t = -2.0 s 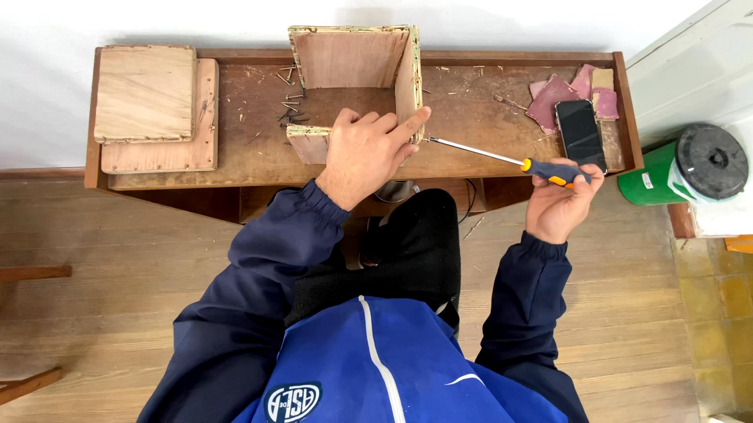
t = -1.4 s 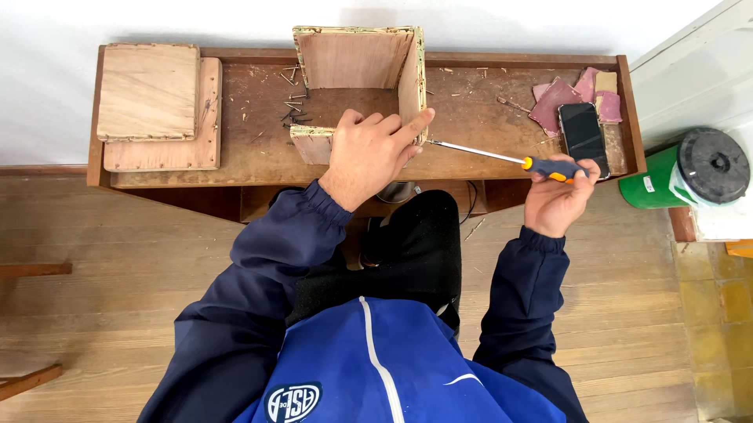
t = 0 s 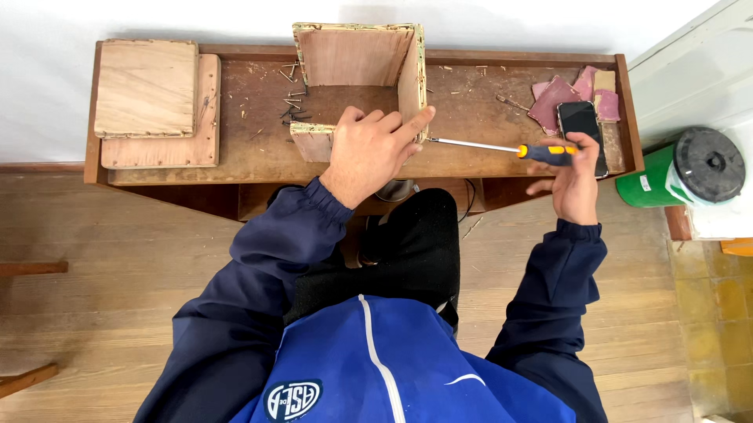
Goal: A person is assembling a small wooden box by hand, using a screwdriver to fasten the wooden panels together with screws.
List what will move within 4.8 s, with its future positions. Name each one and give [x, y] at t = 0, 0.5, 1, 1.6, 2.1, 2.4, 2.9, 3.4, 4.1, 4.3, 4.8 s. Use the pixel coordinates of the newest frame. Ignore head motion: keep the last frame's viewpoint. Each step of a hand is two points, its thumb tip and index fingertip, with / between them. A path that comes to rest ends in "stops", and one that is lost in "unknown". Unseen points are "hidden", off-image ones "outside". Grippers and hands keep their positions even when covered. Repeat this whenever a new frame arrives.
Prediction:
right hand: [579, 153]/[568, 142] [597, 148]/[582, 140] [590, 147]/[590, 128] [604, 143]/[598, 125] [607, 143]/[601, 124] [617, 146]/[595, 126] [602, 142]/[600, 126] [602, 144]/[600, 124] [590, 135]/[595, 118] [590, 130]/[580, 126] [587, 131]/[572, 127]

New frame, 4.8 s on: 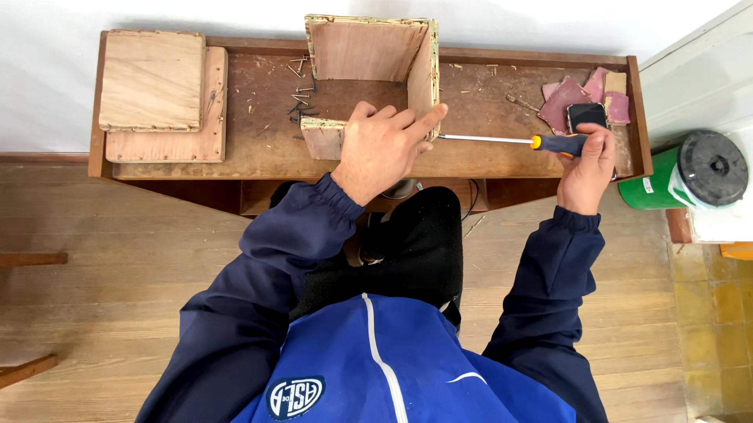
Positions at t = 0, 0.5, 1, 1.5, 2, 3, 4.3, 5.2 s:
screwdriver with gray and yellow handle: [526, 141] [545, 135] [493, 126] [499, 117] stops
left hand: [428, 141]/[442, 109] [426, 139]/[442, 108] [431, 146]/[447, 107] [428, 142]/[444, 102] [426, 148]/[445, 106] [425, 152]/[447, 109] [426, 158]/[446, 119] [424, 158]/[445, 120]
right hand: [600, 134]/[584, 130] [606, 145]/[601, 145] [508, 151]/[526, 132] [441, 83]/[439, 83] [443, 81]/[438, 82] [411, 168]/[420, 153] [447, 156]/[438, 153] [444, 150]/[437, 147]

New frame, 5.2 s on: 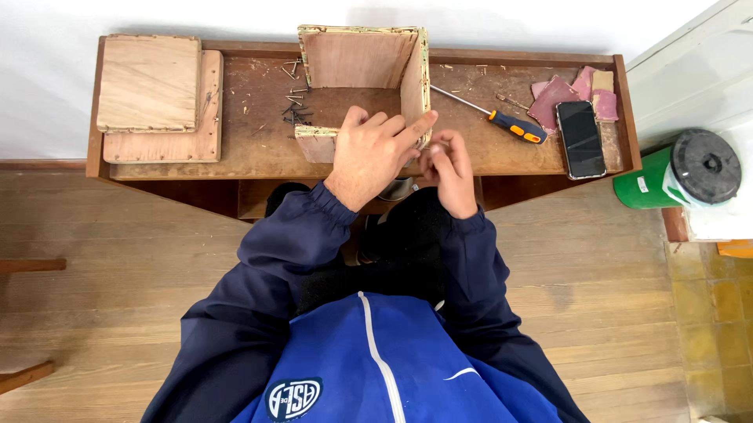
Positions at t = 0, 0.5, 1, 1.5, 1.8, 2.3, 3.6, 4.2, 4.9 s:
screwdriver with gray and yellow handle: [488, 113] [488, 113] [488, 113] [488, 113] [488, 113] [490, 114] [501, 172] [507, 170] [514, 156]
right hand: [435, 145]/[429, 143] [433, 144]/[426, 159] [433, 143]/[431, 161] [428, 143]/[428, 164] [432, 141]/[428, 170] [497, 137]/[516, 112] [517, 182]/[522, 169] [523, 178]/[531, 167] [540, 164]/[548, 147]

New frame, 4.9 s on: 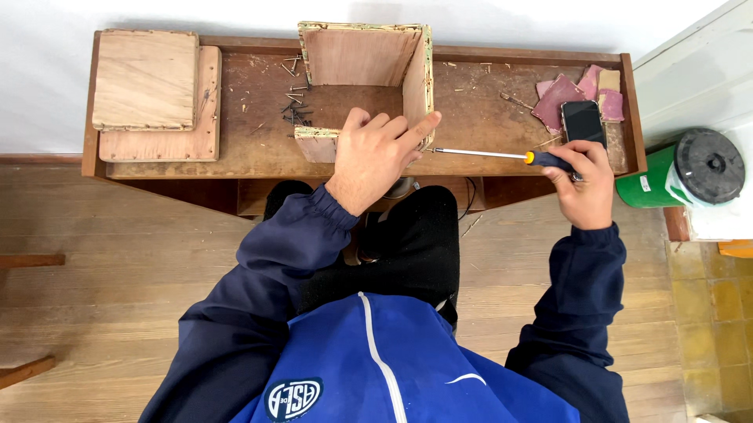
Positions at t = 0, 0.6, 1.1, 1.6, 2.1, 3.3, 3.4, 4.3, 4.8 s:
right hand: [544, 165]/[553, 148] [542, 178]/[551, 161] [567, 168]/[572, 166] [587, 156]/[564, 157] [578, 164]/[572, 150] [584, 151]/[571, 150] [579, 159]/[581, 144] [578, 155]/[579, 136] [588, 153]/[577, 147]

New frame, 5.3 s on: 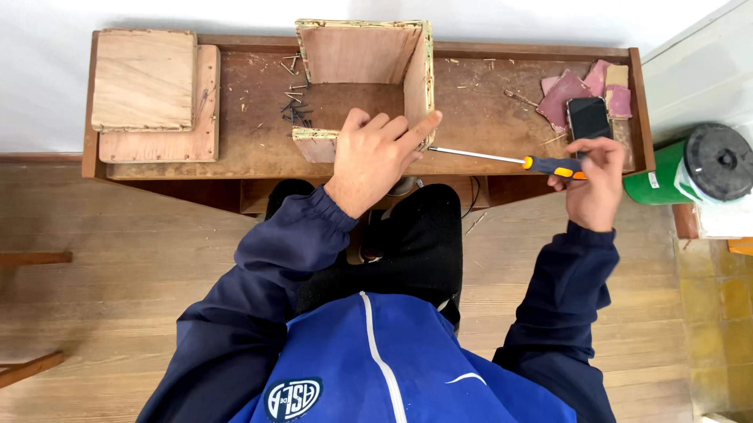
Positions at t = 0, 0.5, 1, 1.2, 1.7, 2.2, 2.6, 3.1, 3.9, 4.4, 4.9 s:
screwdriver with gray and yellow handle: [518, 161] [517, 157] [518, 158] [518, 159] [520, 155] [521, 154] [518, 157] [518, 156] [516, 161] [524, 152] [503, 189]
left hand: [415, 149]/[437, 114] [415, 152]/[436, 114] [415, 149]/[436, 115] [415, 150]/[436, 116] [415, 151]/[438, 115] [415, 150]/[437, 116] [415, 152]/[437, 115] [415, 150]/[436, 115] [416, 147]/[438, 114] [422, 161]/[427, 116] [273, 83]/[281, 74]
right hand: [586, 159]/[592, 148] [600, 142]/[567, 161] [588, 158]/[574, 158] [597, 155]/[575, 165] [597, 160]/[580, 157] [587, 164]/[591, 149] [580, 151]/[582, 156] [566, 153]/[572, 156] [558, 158]/[565, 170] [563, 167]/[561, 168] [531, 218]/[520, 219]

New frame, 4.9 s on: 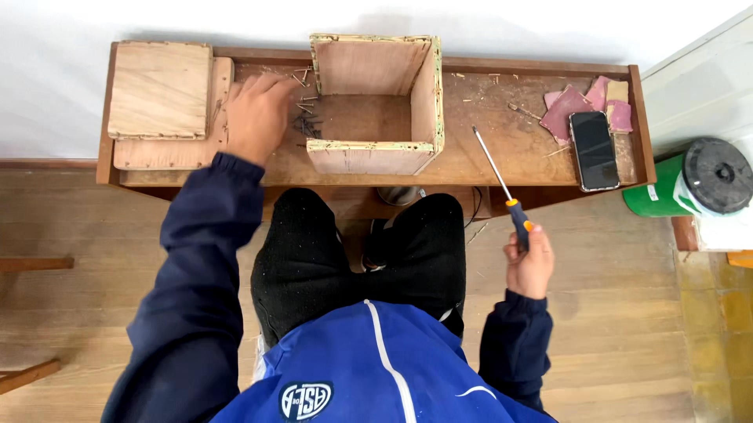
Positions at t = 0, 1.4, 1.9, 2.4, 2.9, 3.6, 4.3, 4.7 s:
screwdriver with gray and yellow handle: [509, 197] [480, 202] [496, 209] [471, 234] [429, 242] [427, 247] [419, 251] [420, 247]
small brass-colored screw: [305, 76] hidden [255, 141] [311, 186] [333, 195] [334, 197] [328, 198] [326, 202]
left hand: [287, 91]/[295, 82] [278, 89]/[281, 85] [262, 145]/[265, 138] [314, 183]/[330, 183] [331, 191]/[348, 187] [329, 193]/[348, 191] [325, 192]/[344, 195] [328, 196]/[345, 198]
right hand: [537, 226]/[526, 227] [513, 235]/[498, 236] [526, 244]/[516, 238] [514, 268]/[507, 254] [475, 268]/[473, 254] [462, 274]/[469, 261] [453, 283]/[457, 268] [454, 278]/[457, 261]

